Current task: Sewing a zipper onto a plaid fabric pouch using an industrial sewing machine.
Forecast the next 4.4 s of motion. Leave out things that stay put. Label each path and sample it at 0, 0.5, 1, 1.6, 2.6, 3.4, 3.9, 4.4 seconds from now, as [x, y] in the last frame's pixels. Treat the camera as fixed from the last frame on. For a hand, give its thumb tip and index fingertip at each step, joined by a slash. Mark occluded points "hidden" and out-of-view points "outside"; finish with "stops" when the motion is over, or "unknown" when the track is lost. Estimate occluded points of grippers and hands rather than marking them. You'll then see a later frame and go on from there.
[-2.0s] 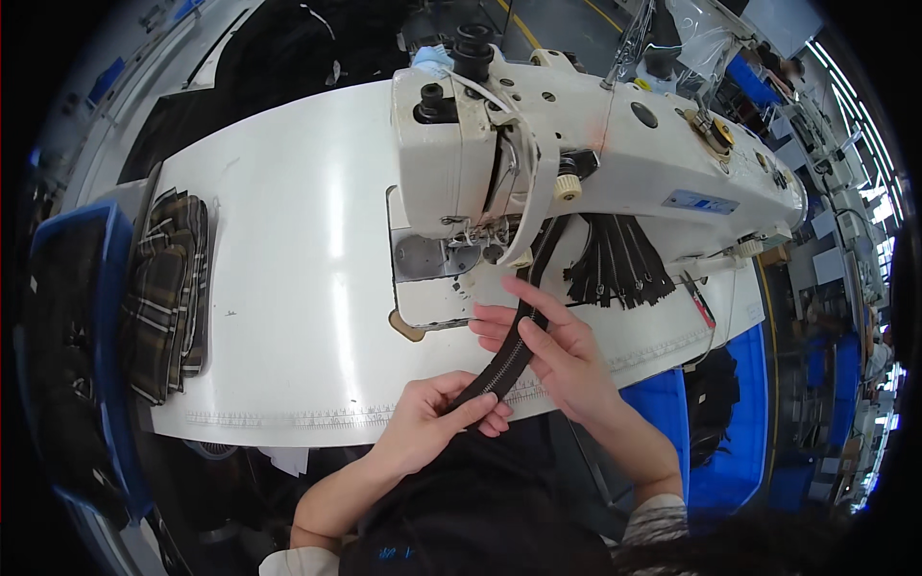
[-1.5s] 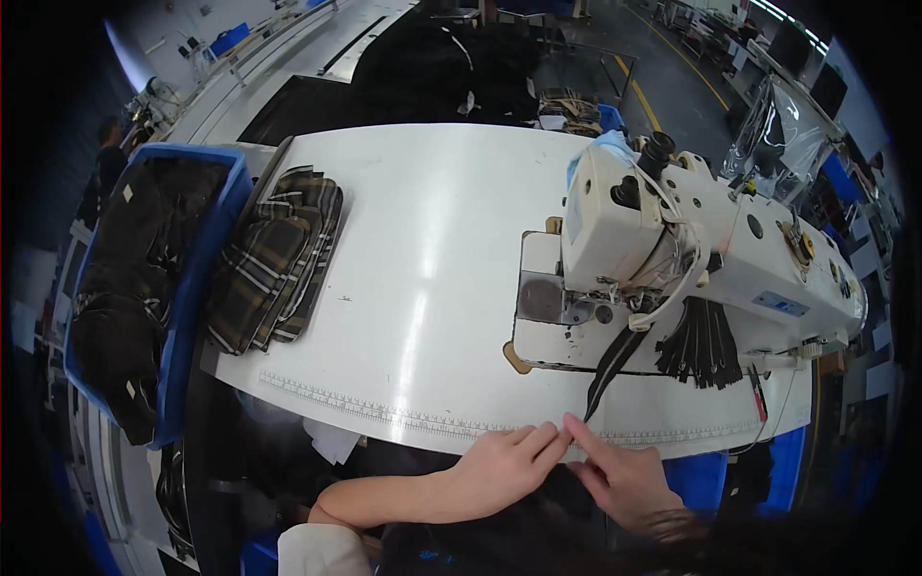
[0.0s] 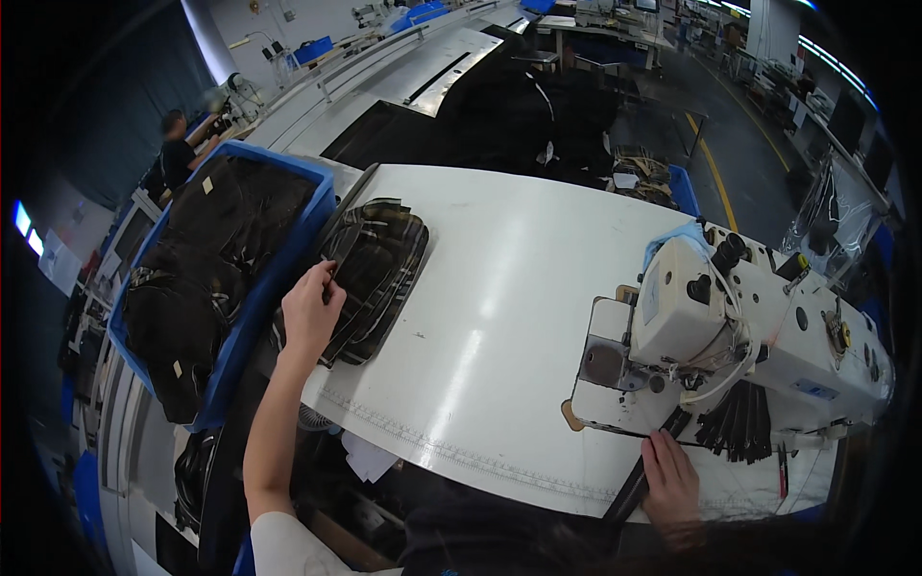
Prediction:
black zipper with metal teeth: [638, 477] [623, 446] [603, 444] [608, 445] [611, 444] [582, 430] stops
plaid fabric pouch piece: [350, 288] [505, 395] [512, 385] [507, 391] [516, 365] [520, 342] stops
left hand: [336, 294]/[330, 290] [529, 444]/[527, 431] [553, 423]/[590, 397] [470, 392]/[471, 345] [546, 419]/[566, 405] [566, 386]/[587, 368] [577, 384]/[586, 369] [576, 388]/[585, 373]
right hand: [652, 475]/[647, 443] [629, 461]/[618, 433] [609, 445]/[601, 419] [612, 452]/[605, 425] [627, 436]/[616, 412] [594, 441]/[583, 415] [597, 438]/[589, 409] [597, 437]/[590, 410]

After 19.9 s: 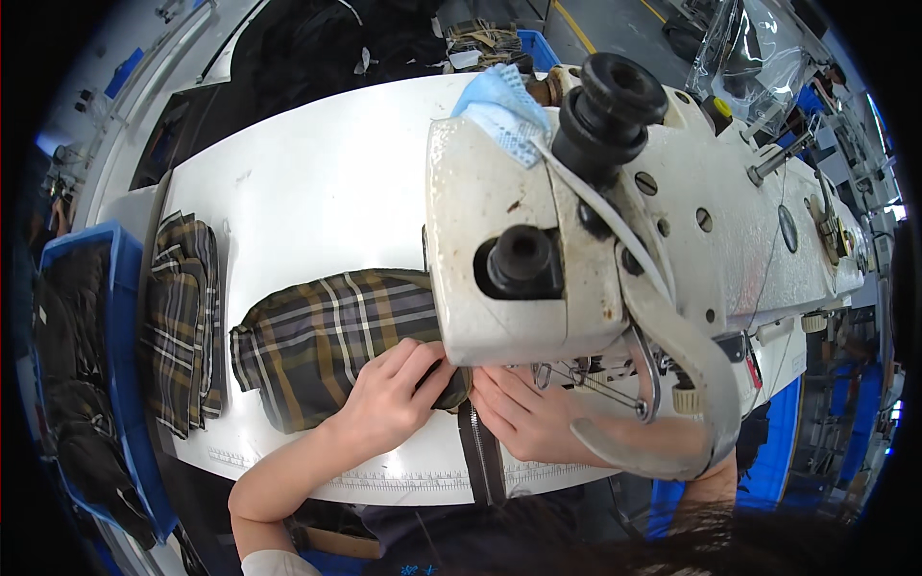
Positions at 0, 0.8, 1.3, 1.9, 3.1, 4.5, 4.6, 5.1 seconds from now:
plaid fabric pouch piece: [351, 346] [362, 337] [358, 331] stops
left hand: [425, 391]/[447, 362] [422, 395]/[445, 363] [445, 355]/[462, 321] [445, 362]/[458, 334] [450, 352]/[450, 335] [434, 388]/[448, 361] stops

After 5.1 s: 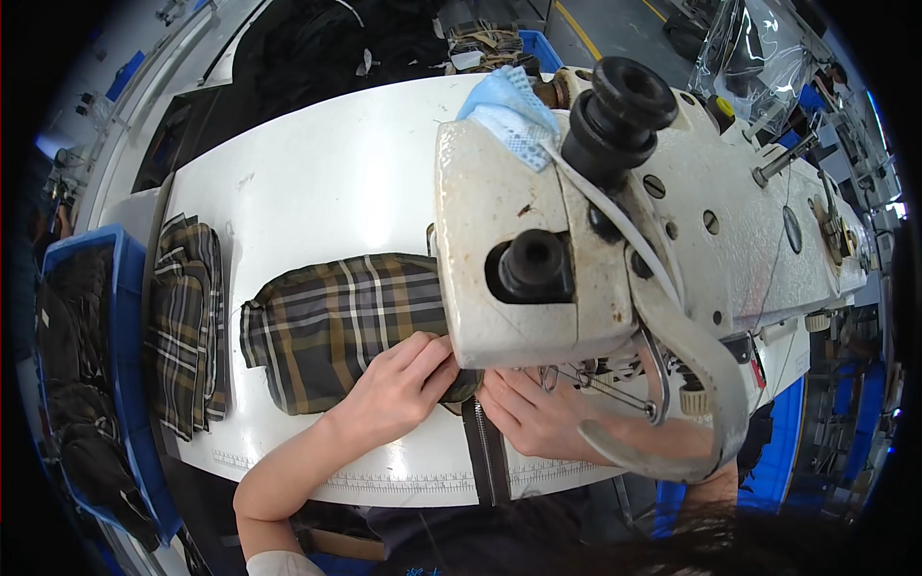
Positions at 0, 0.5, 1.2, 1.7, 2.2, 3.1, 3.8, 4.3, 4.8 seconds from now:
left hand: [432, 386]/[447, 360] [431, 385]/[452, 354] [431, 381]/[446, 362] [438, 391]/[458, 352] [430, 383]/[463, 347] [441, 363]/[459, 341] [451, 354]/[464, 326] stops
right hand: [509, 403]/[493, 386] [504, 403]/[490, 388] [494, 393]/[475, 371] [499, 398]/[482, 380] [490, 411]/[468, 399] [495, 412]/[475, 390] [500, 400]/[480, 379] [501, 402]/[481, 380] unknown

